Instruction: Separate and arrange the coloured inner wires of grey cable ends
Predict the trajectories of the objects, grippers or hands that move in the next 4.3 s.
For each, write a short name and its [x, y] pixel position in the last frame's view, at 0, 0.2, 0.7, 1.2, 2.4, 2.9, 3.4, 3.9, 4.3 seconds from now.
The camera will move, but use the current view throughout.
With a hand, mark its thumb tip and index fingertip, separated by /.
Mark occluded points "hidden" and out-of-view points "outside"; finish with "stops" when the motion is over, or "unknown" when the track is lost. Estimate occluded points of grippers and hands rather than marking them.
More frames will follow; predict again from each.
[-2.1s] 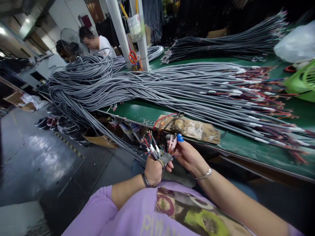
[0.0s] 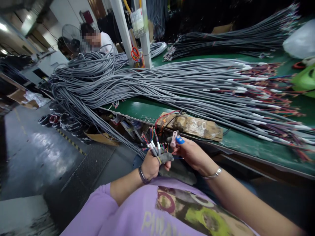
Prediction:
bunch of grey cables with coloured wire ends: [155, 150] [157, 148] [159, 148] [157, 149] [157, 150] [153, 154] [151, 156] [154, 155] [153, 152]
left hand: [172, 153]/[170, 161] [175, 152]/[172, 159] [177, 152]/[174, 160] [175, 152]/[172, 159] [171, 149]/[172, 158] [168, 154]/[169, 158] [168, 156]/[169, 154] [172, 153]/[173, 152] [168, 152]/[170, 153]
right hand: [176, 137]/[173, 143] [180, 135]/[176, 144] [180, 133]/[170, 137] [182, 132]/[171, 139] [180, 132]/[170, 138] [173, 154]/[174, 157] [179, 135]/[172, 143] [180, 131]/[169, 137] [183, 135]/[176, 143]

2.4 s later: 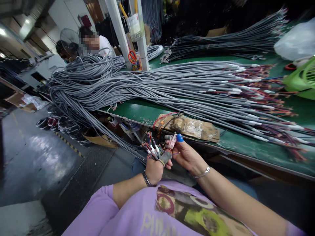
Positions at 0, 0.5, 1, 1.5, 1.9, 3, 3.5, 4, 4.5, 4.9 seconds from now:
bunch of grey cables with coloured wire ends: [155, 152] [151, 156] [149, 158] [152, 157] [151, 154] [150, 156] [157, 159] [150, 154] [160, 159] [155, 157]
left hand: [170, 151]/[170, 160] [166, 156]/[167, 160] [167, 158]/[168, 156] [170, 155]/[172, 154] [166, 154]/[169, 155] [162, 157]/[166, 168] [172, 163]/[167, 174] [163, 153]/[163, 161] [177, 167]/[170, 174] [170, 160]/[167, 170]
right hand: [177, 133]/[168, 139] [171, 155]/[173, 158] [177, 136]/[170, 144] [177, 133]/[167, 138] [181, 136]/[174, 144] [169, 162]/[171, 165] [168, 158]/[169, 159] [168, 159]/[171, 162] [165, 158]/[168, 160] [176, 151]/[175, 157]

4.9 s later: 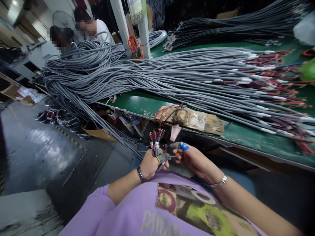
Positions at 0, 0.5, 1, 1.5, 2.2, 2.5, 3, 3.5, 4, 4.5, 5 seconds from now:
bunch of grey cables with coloured wire ends: [156, 149] [156, 149] [158, 150] [156, 150] [153, 149] [154, 149] [149, 146] [156, 138] [161, 138] [159, 141] [160, 138]
left hand: [171, 153]/[167, 162] [171, 152]/[167, 162] [174, 156]/[169, 164] [171, 153]/[168, 164] [169, 151]/[165, 160] [169, 151]/[165, 160] [164, 149]/[161, 156] [171, 147]/[166, 151] [175, 149]/[170, 152] [174, 154]/[168, 158] [172, 150]/[166, 152]
right hand: [178, 143]/[176, 149] [169, 150]/[171, 153] [165, 152]/[167, 153] [166, 150]/[171, 154] [173, 149]/[173, 152] [170, 149]/[171, 151] [178, 141]/[177, 149] [176, 127]/[171, 135] [176, 125]/[170, 133] [180, 126]/[171, 133] [177, 126]/[170, 132]

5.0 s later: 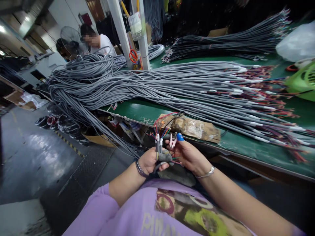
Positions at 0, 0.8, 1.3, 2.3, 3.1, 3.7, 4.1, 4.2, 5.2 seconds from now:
bunch of grey cables with coloured wire ends: [159, 145] [159, 145] [156, 148] [160, 144] [155, 148] [156, 146] [155, 149] [156, 152] [156, 148]
left hand: [171, 157]/[166, 159] [171, 157]/[167, 160] [170, 161]/[165, 165] [173, 154]/[169, 158] [171, 154]/[168, 160] [173, 152]/[171, 158] [172, 156]/[169, 163] [172, 157]/[169, 164] [174, 154]/[172, 161]
right hand: [175, 134]/[169, 140] [180, 132]/[170, 141] [176, 139]/[171, 142] [177, 132]/[169, 139] [176, 136]/[171, 142] [176, 137]/[173, 142] [181, 137]/[172, 145] [180, 141]/[171, 150] [176, 135]/[169, 142]

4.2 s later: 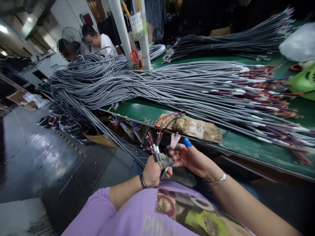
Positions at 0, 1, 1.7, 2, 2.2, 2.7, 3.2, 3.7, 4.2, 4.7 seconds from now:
left hand: [173, 158]/[170, 165] [175, 154]/[173, 162] [175, 153]/[175, 160] [176, 154]/[173, 162] [175, 156]/[172, 165] [174, 156]/[171, 168] [173, 154]/[170, 163] [175, 152]/[171, 159] [173, 155]/[170, 165] [172, 149]/[171, 159]
right hand: [181, 141]/[172, 150] [177, 136]/[170, 143] [178, 133]/[170, 138] [182, 134]/[172, 142] [182, 144]/[174, 151] [172, 157]/[174, 157] [177, 139]/[174, 147] [179, 134]/[169, 139] [180, 135]/[171, 141] [177, 137]/[171, 145]

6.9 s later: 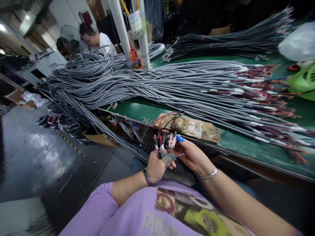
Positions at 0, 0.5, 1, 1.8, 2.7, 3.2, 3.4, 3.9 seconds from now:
bunch of grey cables with coloured wire ends: [161, 150] [155, 153] [157, 158] [149, 154] [153, 157] [151, 154] [147, 153] [145, 151]
left hand: [176, 152]/[174, 159] [169, 154]/[168, 164] [171, 163]/[169, 169] [162, 154]/[163, 163] [166, 159]/[165, 167] [163, 155]/[164, 165] [160, 153]/[161, 161] [159, 150]/[158, 159]
right hand: [176, 135]/[171, 139] [175, 164]/[172, 159] [168, 155]/[170, 162] [166, 157]/[168, 160] [164, 156]/[167, 161] [165, 156]/[168, 161] [165, 158]/[168, 161] [168, 161]/[171, 163]

